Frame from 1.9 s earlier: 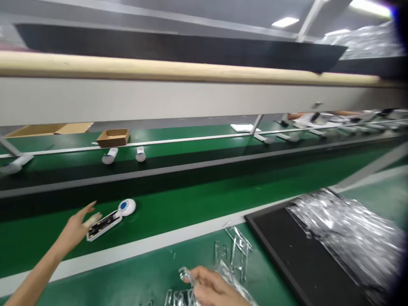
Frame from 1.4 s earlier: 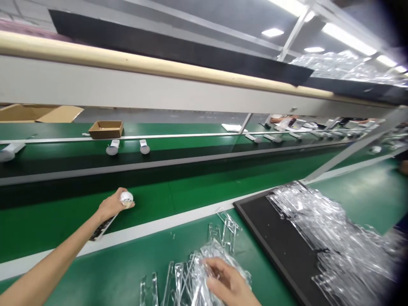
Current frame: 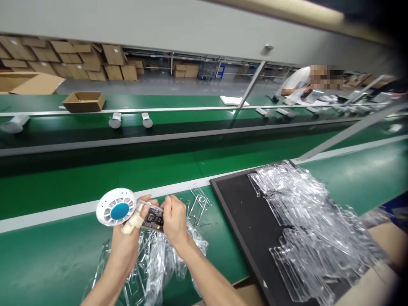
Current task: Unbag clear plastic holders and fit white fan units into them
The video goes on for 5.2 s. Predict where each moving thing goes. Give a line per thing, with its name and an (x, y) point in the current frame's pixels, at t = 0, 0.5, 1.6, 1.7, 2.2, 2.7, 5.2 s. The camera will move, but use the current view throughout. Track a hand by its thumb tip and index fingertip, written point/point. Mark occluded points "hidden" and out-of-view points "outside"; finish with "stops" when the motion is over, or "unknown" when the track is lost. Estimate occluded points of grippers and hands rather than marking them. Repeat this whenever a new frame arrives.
white handheld fan unit: (132, 212) (33, 190) stops
clear plastic holder: (152, 218) (40, 195) (40, 195) (40, 195) (40, 195) (40, 195) hidden
bunch of clear plastic bags: (163, 263) (163, 263) (163, 255) (163, 254) (154, 251) (145, 255) (129, 269)
right hand: (168, 195)/(159, 208) (171, 230)/(167, 219) (180, 228)/(176, 220) (179, 225)/(175, 220) (183, 222)/(181, 225) (176, 228)/(175, 236) (172, 237)/(164, 242)

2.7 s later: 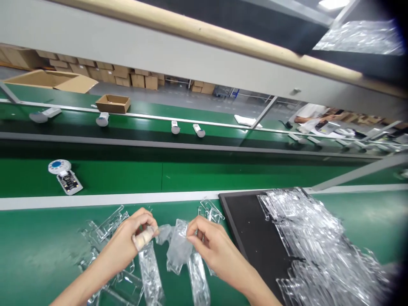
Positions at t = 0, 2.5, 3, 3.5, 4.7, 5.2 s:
bunch of clear plastic bags: (161, 253) (146, 264) (140, 254) (149, 249) (161, 255) (160, 254)
left hand: (158, 227)/(154, 237) (146, 267)/(144, 267) (133, 253)/(131, 240) (162, 257)/(161, 253) (172, 231)/(169, 234) (175, 234)/(169, 233)
right hand: (192, 233)/(191, 240) (188, 241)/(181, 244) (195, 245)/(188, 246) (217, 265)/(215, 249) (191, 263)/(187, 268) (200, 261)/(190, 267)

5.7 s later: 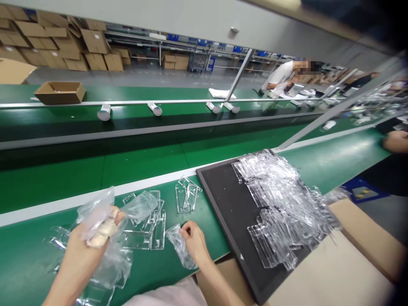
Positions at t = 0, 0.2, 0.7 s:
bunch of clear plastic bags: (112, 234) (110, 237) (122, 255)
small clear plastic bag: (180, 247) (179, 246) (171, 237)
left hand: (124, 214)/(121, 212) (122, 216)/(121, 210) (135, 231)/(139, 218)
right hand: (182, 231)/(183, 234) (185, 231)/(186, 234) (186, 235)/(182, 244)

